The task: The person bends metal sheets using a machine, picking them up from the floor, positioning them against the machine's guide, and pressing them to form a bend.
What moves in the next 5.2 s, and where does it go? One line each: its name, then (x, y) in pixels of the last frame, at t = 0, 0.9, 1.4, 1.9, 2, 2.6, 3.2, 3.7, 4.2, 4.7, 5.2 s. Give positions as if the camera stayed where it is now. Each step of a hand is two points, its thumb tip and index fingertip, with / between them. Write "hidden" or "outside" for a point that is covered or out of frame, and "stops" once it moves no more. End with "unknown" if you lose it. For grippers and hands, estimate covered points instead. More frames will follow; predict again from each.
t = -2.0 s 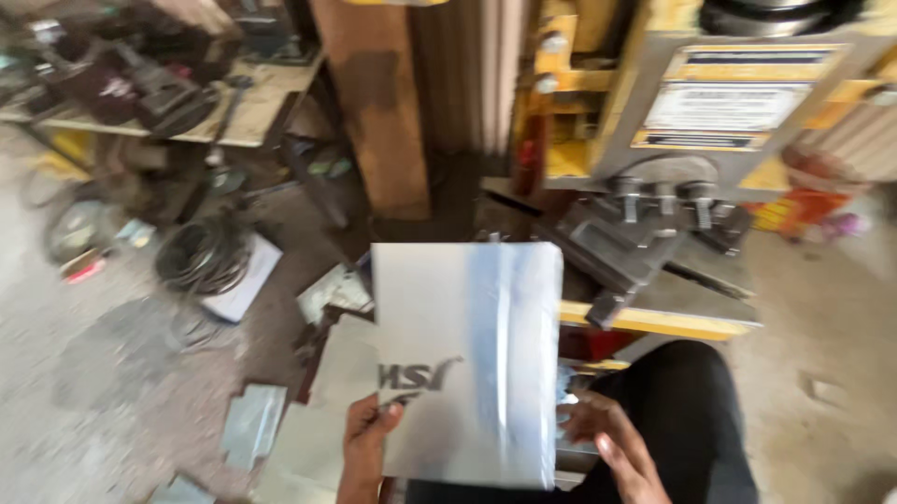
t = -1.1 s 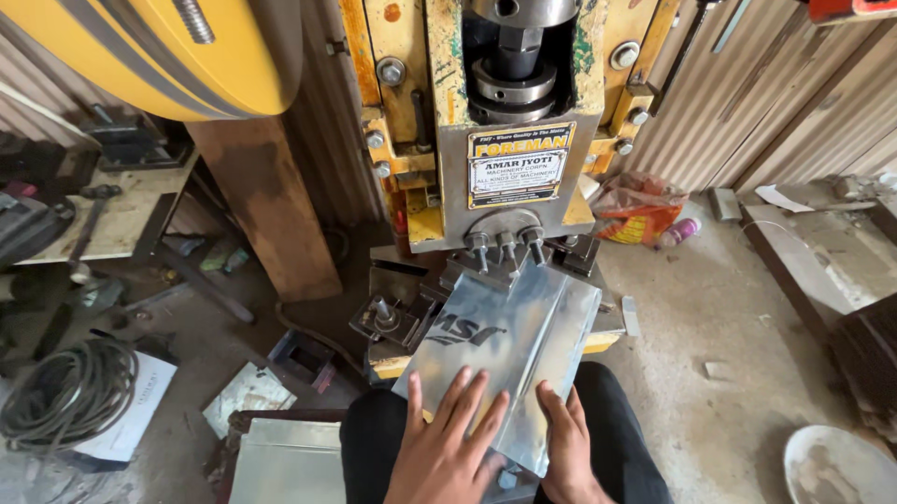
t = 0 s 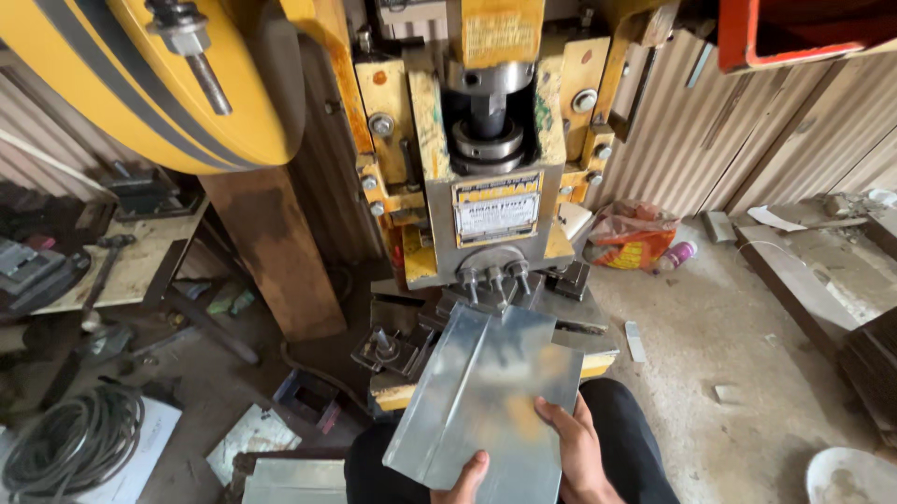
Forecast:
metal sheet with JSW logo: (488, 406) (495, 373) (491, 375) (525, 424) (527, 423) (509, 348) (491, 402) (496, 364) (465, 405) outside outside
left hand: (480, 449)/(461, 415) (477, 402)/(467, 392) (477, 402)/(461, 387) outside outside (478, 406)/(504, 375) (454, 463)/(448, 436) (463, 390)/(454, 379) (387, 443)/(406, 424) outside outside
right hand: (542, 397)/(535, 375) (577, 379)/(584, 353) (555, 381)/(549, 338) (557, 465)/(574, 439) (556, 456)/(565, 430) (541, 358)/(540, 348) (540, 430)/(532, 416) (546, 356)/(540, 353) (578, 388)/(535, 382) (502, 421)/(487, 436) (516, 418)/(502, 430)

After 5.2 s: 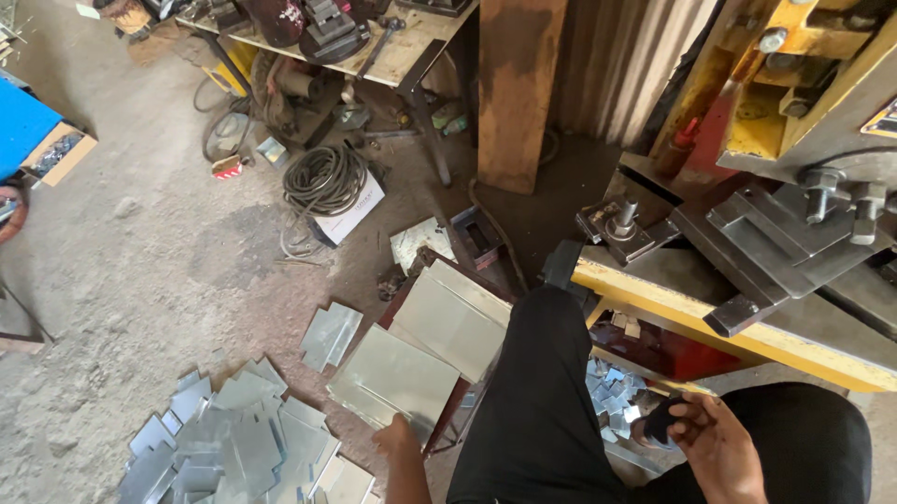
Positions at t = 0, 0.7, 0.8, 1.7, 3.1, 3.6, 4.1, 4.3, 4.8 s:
plain galvanized metal sheet: (394, 381) (394, 377) (395, 377) (402, 392) (407, 394) (412, 399) (401, 402) (366, 342) (691, 368)
left hand: (400, 411)/(383, 437) (378, 391)/(349, 420) (367, 379)/(352, 391) (361, 412)/(344, 415) (368, 403)/(340, 404) (371, 385)/(356, 389) (351, 381)/(345, 390) (323, 361)/(319, 367) (564, 352)/(573, 347)
right hand: (717, 398)/(691, 399) (689, 395)/(666, 396) (694, 395)/(671, 397) (683, 394)/(661, 397) (684, 393)/(661, 397) (681, 395)/(659, 402) (674, 401)/(651, 404) (669, 401)/(646, 403) (674, 463)/(699, 420)

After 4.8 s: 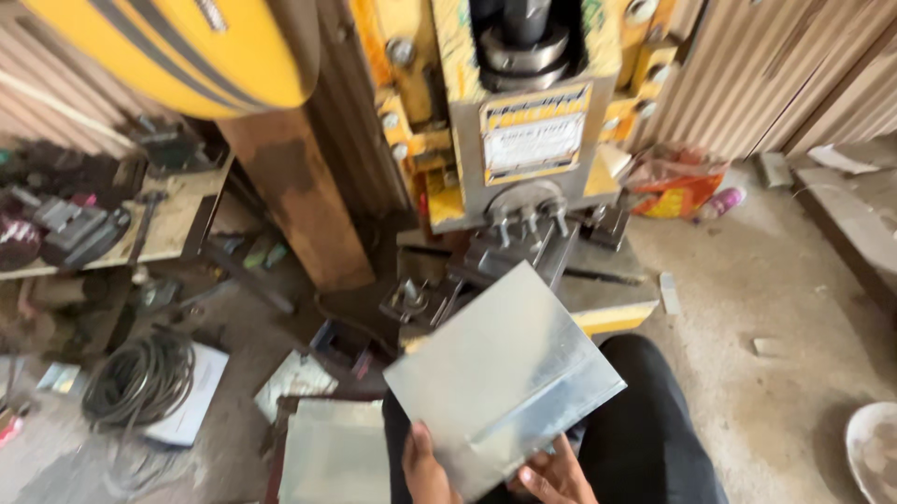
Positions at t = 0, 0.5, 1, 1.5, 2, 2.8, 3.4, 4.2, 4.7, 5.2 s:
plain galvanized metal sheet: (505, 381) (525, 370) (540, 339) (522, 388) (529, 357) (517, 385) (533, 339) (558, 370) (526, 331) (520, 337)
left hand: (416, 423)/(425, 412) (487, 432)/(493, 401) (542, 430)/(545, 384) (525, 439)/(522, 402) (512, 391)/(491, 363) (509, 405)/(495, 380) (543, 459)/(545, 433) (511, 437)/(511, 407) (511, 388)/(512, 365) (483, 381)/(469, 361)
right hand: (525, 468)/(534, 416) (586, 384)/(579, 368) (589, 356)/(574, 345) (578, 406)/(571, 389) (583, 362)/(575, 344) (578, 375)/(593, 324) (577, 359)/(578, 338) (579, 403)/(565, 397) (578, 344)/(565, 343) (614, 345)/(570, 336)

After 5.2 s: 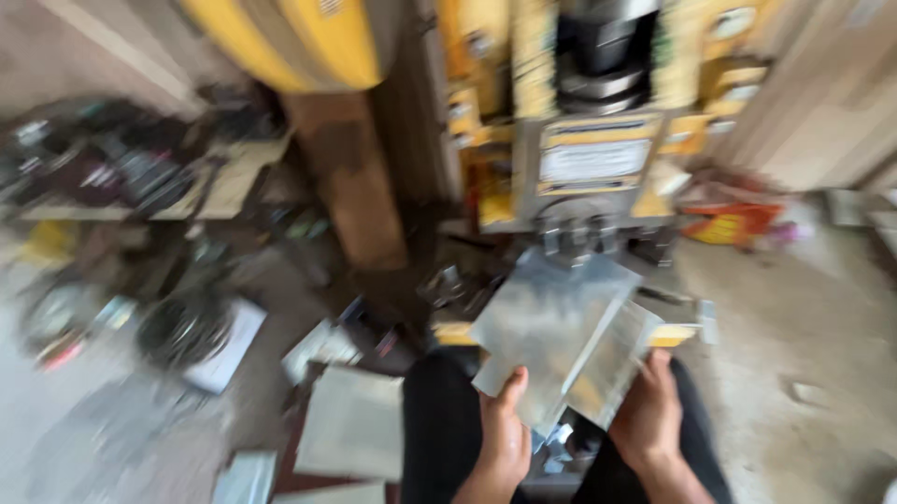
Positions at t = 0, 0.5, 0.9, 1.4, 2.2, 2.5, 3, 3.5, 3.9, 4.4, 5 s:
plain galvanized metal sheet: (563, 336) outside outside hidden hidden hidden hidden hidden hidden hidden hidden
plain galvanized metal sheet: (334, 496) (334, 496) outside (397, 389) (572, 352) (576, 339) (541, 383) (555, 344) (550, 335) (580, 403) (567, 331)
left hand: (519, 373)/(506, 351) outside outside (342, 437)/(334, 428) (583, 465)/(581, 383) (564, 384)/(586, 352) (531, 427)/(536, 398) (531, 366)/(524, 350) (530, 354)/(524, 341) (528, 483)/(547, 454) (555, 429)/(568, 358)
right hand: (660, 359)/(613, 343) (560, 400)/(544, 410) (557, 407)/(539, 415) (568, 465)/(563, 430) (617, 365)/(627, 337) (616, 358)/(630, 328) (589, 428)/(601, 411) (630, 344)/(620, 326) (633, 354)/(670, 311) (627, 438)/(657, 412) (615, 350)/(627, 325)

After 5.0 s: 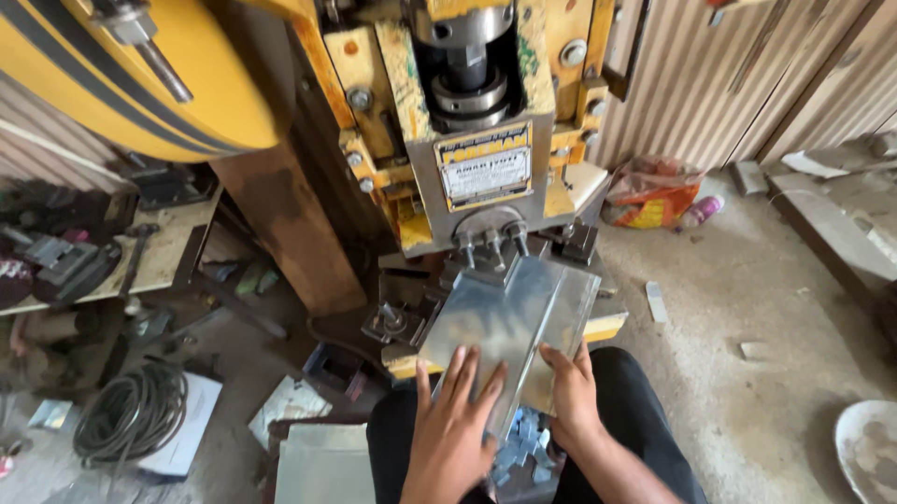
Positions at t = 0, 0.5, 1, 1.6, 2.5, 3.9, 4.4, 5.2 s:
plain galvanized metal sheet: (507, 343) (516, 381) (511, 391) (511, 345) (509, 344) (514, 346) (475, 420) outside
plain galvanized metal sheet: (324, 465) (324, 465) (324, 465) (324, 465) (324, 465) (324, 465) (324, 465) (297, 469)
left hand: (503, 439)/(501, 367) (493, 446)/(497, 413) (485, 447)/(482, 413) (481, 382)/(469, 368) (474, 383)/(466, 369) (480, 381)/(463, 365) (449, 483)/(434, 453) (338, 489)/outside
right hand: (548, 352)/(558, 326) (596, 368)/(557, 358) (563, 399)/(555, 381) (555, 345)/(551, 338) (551, 339)/(545, 337) (554, 337)/(546, 334) (517, 429)/(509, 418) (502, 431)/(494, 433)

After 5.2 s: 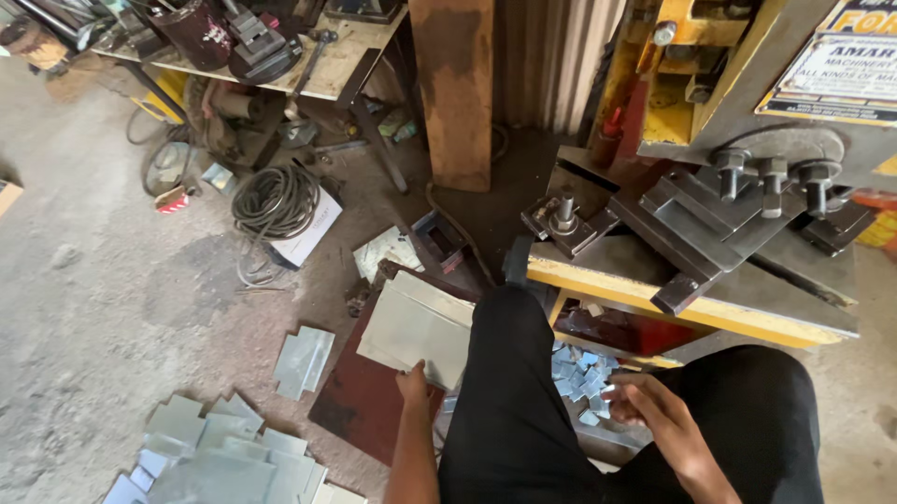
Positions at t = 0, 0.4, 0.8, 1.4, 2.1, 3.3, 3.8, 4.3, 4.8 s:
plain galvanized metal sheet: (418, 329) (414, 328) (417, 330) (403, 315) (391, 355) outside (750, 304) (683, 358) (763, 325)
left hand: (426, 353)/(413, 362) (415, 354)/(403, 379) (389, 355)/(401, 365) (377, 341)/(361, 334) (357, 361)/(348, 374) (726, 492)/(733, 395) (646, 342)/(689, 323) (596, 396)/(601, 370) (655, 341)/(640, 312)
right hand: (634, 389)/(617, 384) (671, 410)/(652, 406) (655, 402)/(638, 400) (637, 401)/(620, 398) (609, 414)/(592, 411) (777, 357)/(783, 334) (742, 338)/(751, 311) (685, 418)/(691, 394) (758, 340)/(747, 317)

